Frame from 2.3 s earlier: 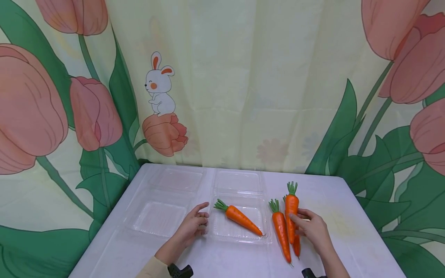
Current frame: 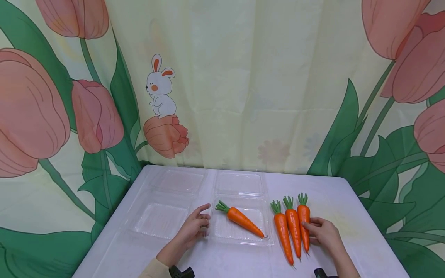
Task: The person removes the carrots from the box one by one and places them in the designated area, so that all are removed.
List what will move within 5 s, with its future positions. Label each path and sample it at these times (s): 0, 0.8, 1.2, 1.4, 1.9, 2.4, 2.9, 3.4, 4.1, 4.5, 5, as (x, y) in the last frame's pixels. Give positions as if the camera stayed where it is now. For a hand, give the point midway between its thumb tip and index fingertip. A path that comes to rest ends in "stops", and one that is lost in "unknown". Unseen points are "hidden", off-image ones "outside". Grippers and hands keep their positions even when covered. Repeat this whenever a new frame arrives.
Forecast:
right hand: (310, 223) (315, 220) (316, 216) (315, 214) (308, 211) (295, 210) (280, 209) (266, 213) (252, 222) (249, 226) (252, 229)

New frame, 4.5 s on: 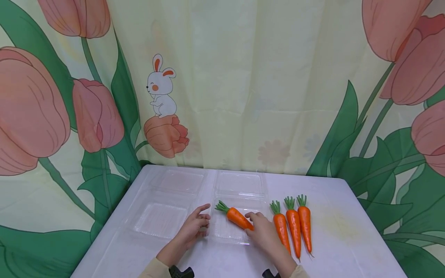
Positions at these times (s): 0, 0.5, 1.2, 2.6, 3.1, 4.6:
orange carrot with green top: (241, 220) (239, 221) (238, 218) (250, 204) (259, 203) (311, 214)
right hand: (248, 226) (252, 229) (250, 228) (256, 218) (265, 218) (317, 230)

